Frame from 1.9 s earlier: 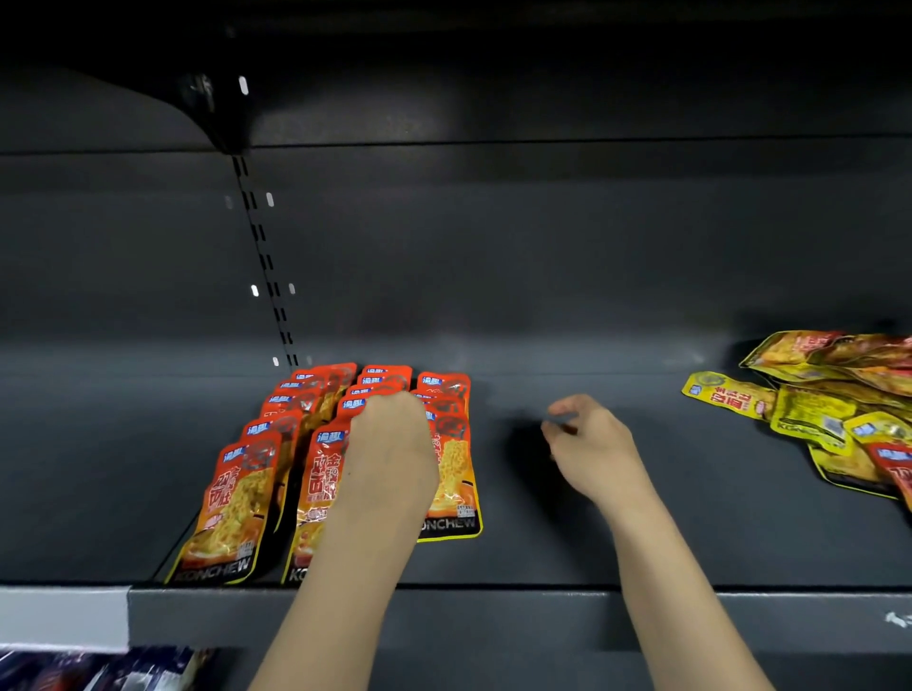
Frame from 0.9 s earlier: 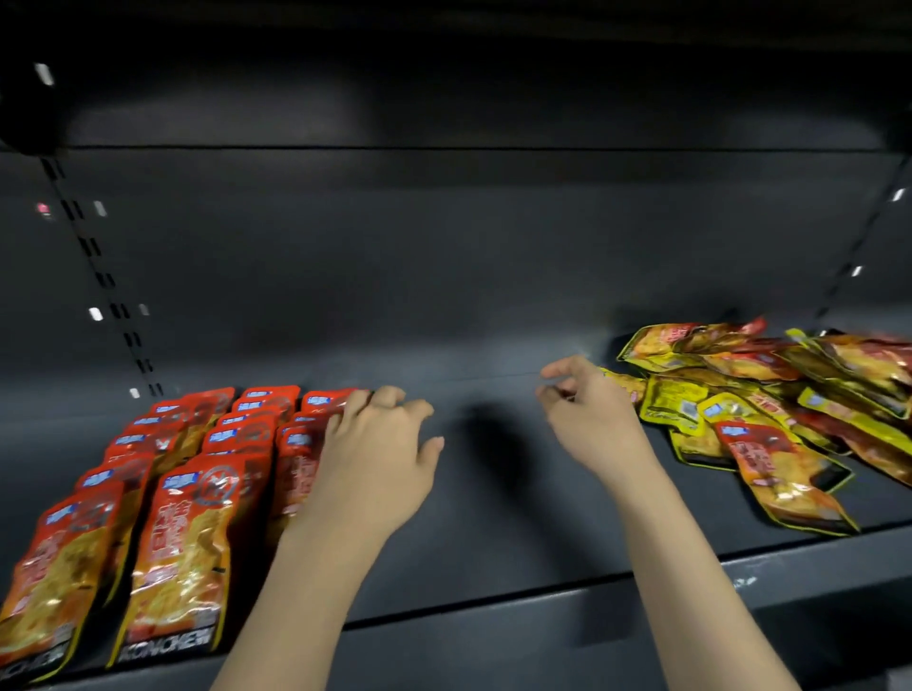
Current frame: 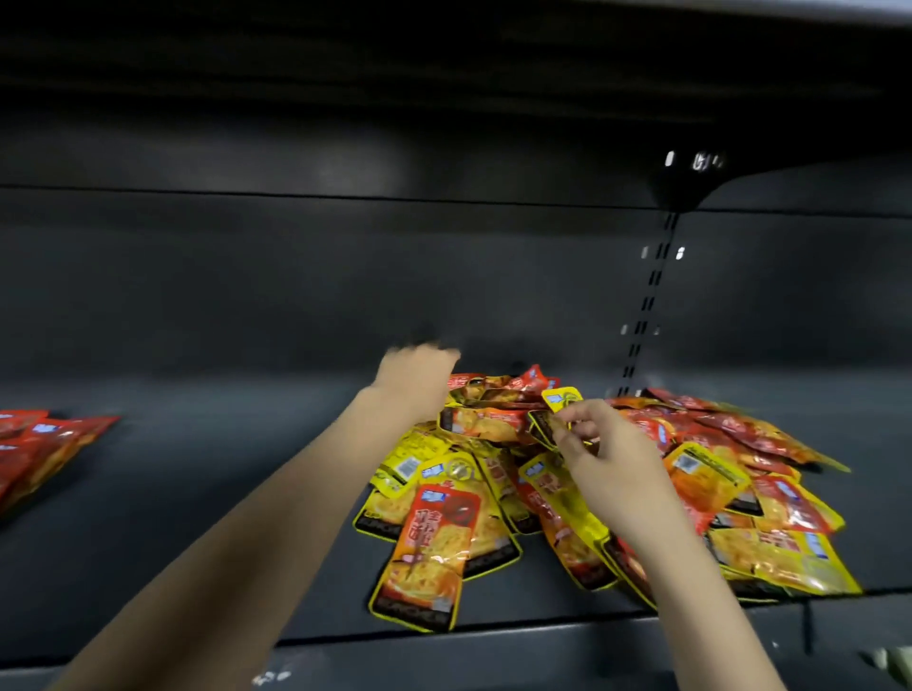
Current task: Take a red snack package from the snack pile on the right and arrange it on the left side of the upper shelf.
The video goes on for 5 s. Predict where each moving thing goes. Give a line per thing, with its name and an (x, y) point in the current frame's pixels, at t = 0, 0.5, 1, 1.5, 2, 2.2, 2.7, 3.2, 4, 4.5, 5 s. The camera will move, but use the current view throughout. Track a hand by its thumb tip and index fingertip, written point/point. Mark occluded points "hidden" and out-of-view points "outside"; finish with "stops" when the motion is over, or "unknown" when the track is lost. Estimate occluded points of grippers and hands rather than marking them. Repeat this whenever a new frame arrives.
red snack packet: (438, 387) (458, 380) (361, 390) (341, 432) (255, 425) (132, 420) outside outside outside outside outside
red snack packet: (506, 385) (506, 385) (506, 385) (487, 367) (402, 341) (283, 376) (38, 448) outside outside hidden hidden
left hand: (436, 376)/(453, 350) (427, 389)/(431, 381) (359, 396)/(343, 404) (342, 424)/(335, 438) (263, 414)/(265, 419) (167, 415)/(161, 408) outside outside outside outside outside
right hand: (561, 425)/(555, 415) (581, 417)/(575, 405) (543, 372)/(537, 348) (506, 370)/(518, 348) (416, 366)/(433, 335) (298, 394)/(320, 374) (123, 395)/(124, 429) outside outside/(15, 497) (58, 467)/(69, 484) (134, 472)/(145, 487)

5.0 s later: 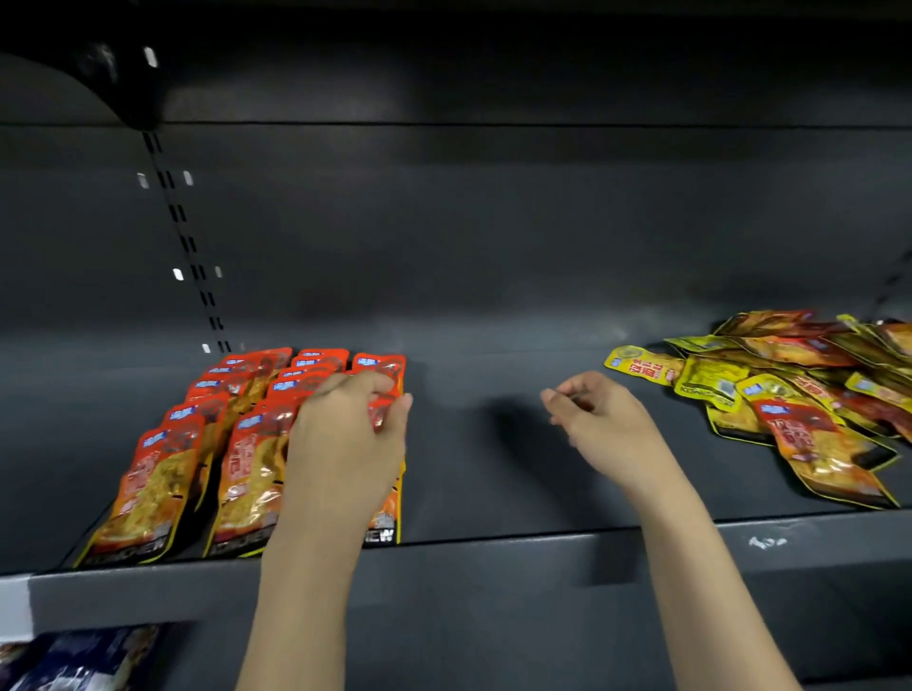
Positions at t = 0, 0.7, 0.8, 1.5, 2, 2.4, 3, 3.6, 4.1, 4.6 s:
red snack packet: (821, 450) (821, 450) (821, 450) (832, 412) (825, 376) (834, 379) (790, 381) (506, 355) (352, 297) (326, 300)
red snack packet: hidden outside outside outside outside outside outside (615, 327) (519, 271) (472, 329)
left hand: (402, 389)/(393, 377) (790, 382)/(751, 365) (816, 380)/(769, 361) (838, 407)/(786, 390) (815, 360)/(787, 365) (822, 368)/(791, 371) (758, 373)/(750, 374) (488, 350)/(486, 323) (357, 280)/(355, 281) (342, 284)/(340, 281)
right hand: (543, 387)/(551, 400) (877, 360)/(884, 373) (901, 365)/(905, 378) outside outside/(889, 316) outside outside (608, 365)/(611, 328) (519, 295)/(535, 254) (459, 307)/(475, 306)

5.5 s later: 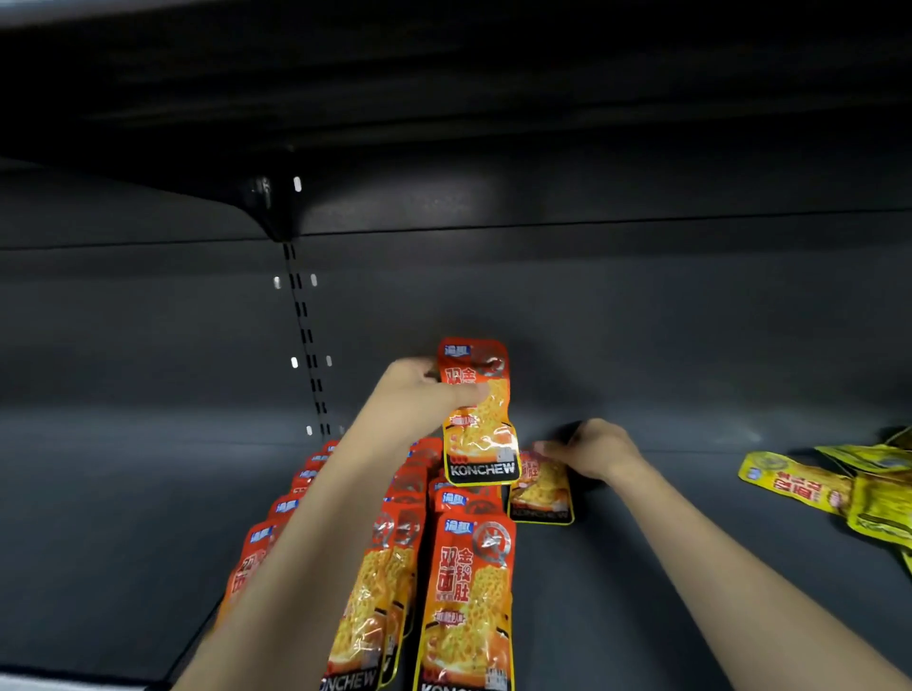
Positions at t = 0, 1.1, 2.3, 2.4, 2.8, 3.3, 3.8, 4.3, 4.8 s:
red snack packet: (477, 412) (539, 486) (531, 483) stops
red snack packet: outside outside outside outside outside outside outside outside (824, 468)
red snack packet: outside outside outside outside outside outside outside outside (877, 451)
left hand: (492, 389)/(480, 381) (544, 474)/(521, 452) outside outside outside outside outside outside (799, 490)/(811, 503)
right hand: (532, 440)/(561, 456) (664, 449)/(681, 471) outside outside outside outside outside outside (868, 508)/(889, 376)

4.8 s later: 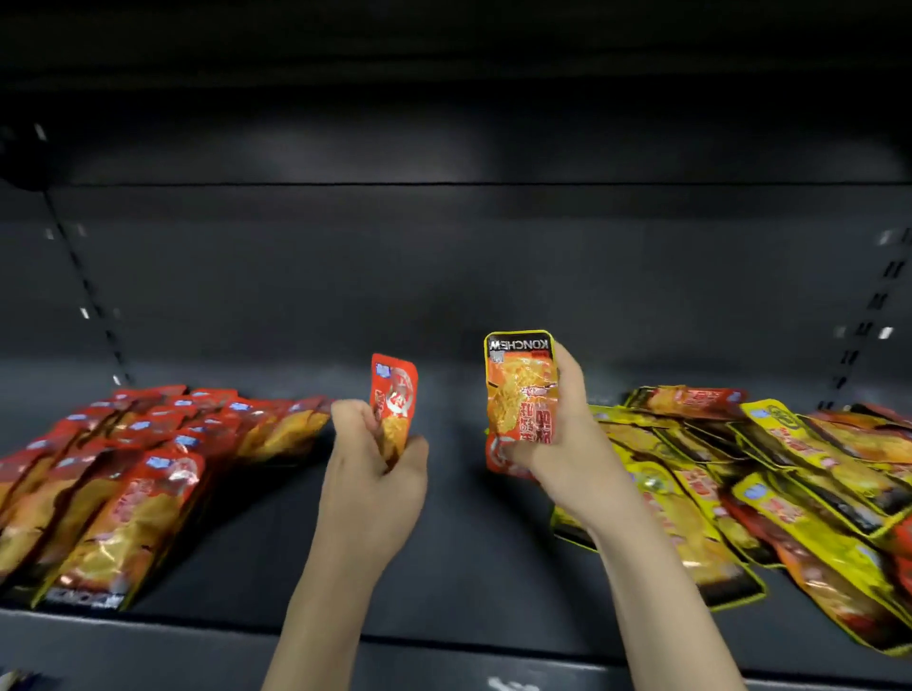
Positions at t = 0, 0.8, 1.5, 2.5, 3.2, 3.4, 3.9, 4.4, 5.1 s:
red snack packet: (392, 409) (176, 387) (129, 375) (227, 434) (263, 472) stops
red snack packet: (520, 403) (356, 380) (294, 434) (323, 460) hidden hidden hidden hidden hidden
red snack packet: (687, 402) (687, 402) (687, 402) (687, 402) (687, 402) (687, 402) (687, 402) (687, 402) (709, 402)
left hand: (416, 432)/(377, 438) (167, 387)/(166, 388) (126, 376)/(122, 378) (232, 423)/(228, 428) (269, 450)/(257, 441) (272, 415)/(264, 413) (425, 415)/(415, 410) (672, 448)/(651, 428) (679, 395)/(675, 385)
right hand: (498, 451)/(530, 336) (338, 370)/(376, 332) (274, 401)/(291, 396) (317, 400)/(323, 417) (350, 402)/(341, 414) (355, 392)/(360, 411) (449, 388)/(463, 374) (721, 433)/(717, 420) (892, 483)/(883, 464)

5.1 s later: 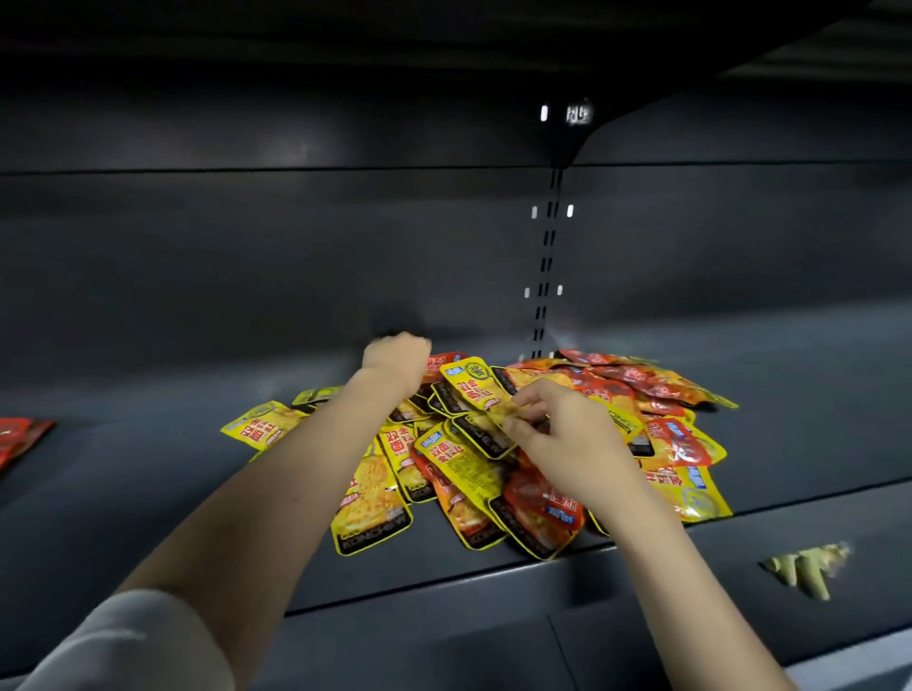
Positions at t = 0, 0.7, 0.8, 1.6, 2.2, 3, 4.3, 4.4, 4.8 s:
red snack packet: (439, 366) (376, 350) (373, 359) (365, 397) (262, 407) outside outside outside outside
red snack packet: (539, 378) (539, 378) (539, 378) (516, 363) (374, 368) outside outside outside hidden
left hand: (413, 364)/(415, 356) (366, 343)/(352, 367) (362, 355)/(349, 380) (358, 385)/(362, 405) (247, 396)/(253, 430) outside outside outside outside
right hand: (504, 413)/(507, 398) (535, 357)/(516, 336) (537, 361)/(518, 344) (523, 364)/(513, 346) (400, 389)/(380, 381) (37, 426)/(29, 420) outside outside (14, 490)/(17, 522)

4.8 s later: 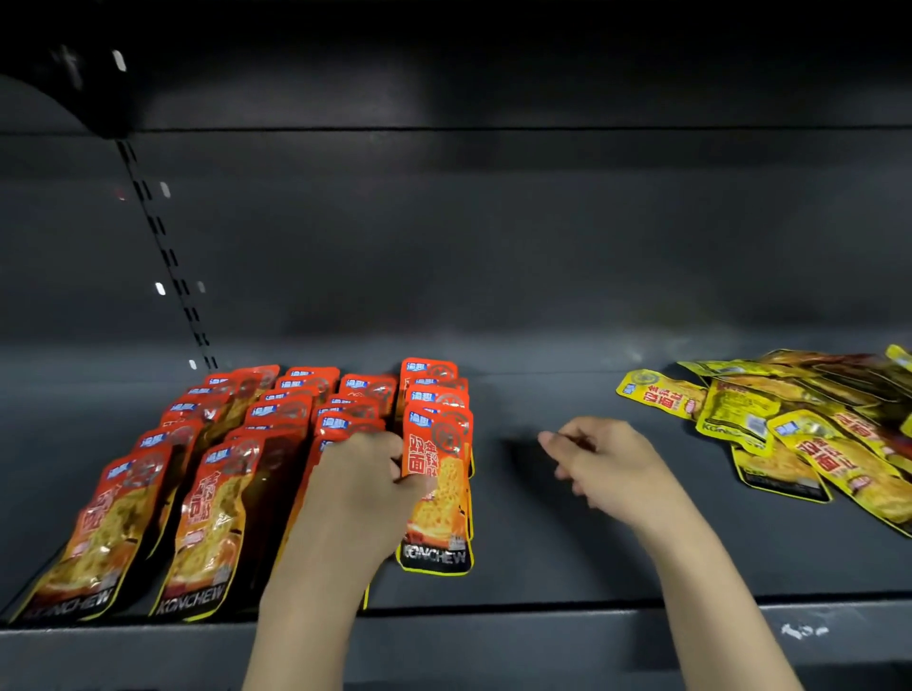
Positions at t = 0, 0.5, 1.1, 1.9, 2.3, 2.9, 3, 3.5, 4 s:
red and yellow snack packet: outside outside outside outside outside outside outside outside (701, 389)
red and yellow snack packet: outside outside outside outside outside outside outside outside (785, 311)
left hand: (439, 467)/(428, 470) (439, 475)/(409, 415) (603, 419)/(581, 408) outside outside outside outside outside (684, 374)/(681, 377)
right hand: (541, 430)/(552, 460) (569, 435)/(578, 463) (710, 430)/(718, 455) outside outside outside outside outside (821, 355)/(810, 325)

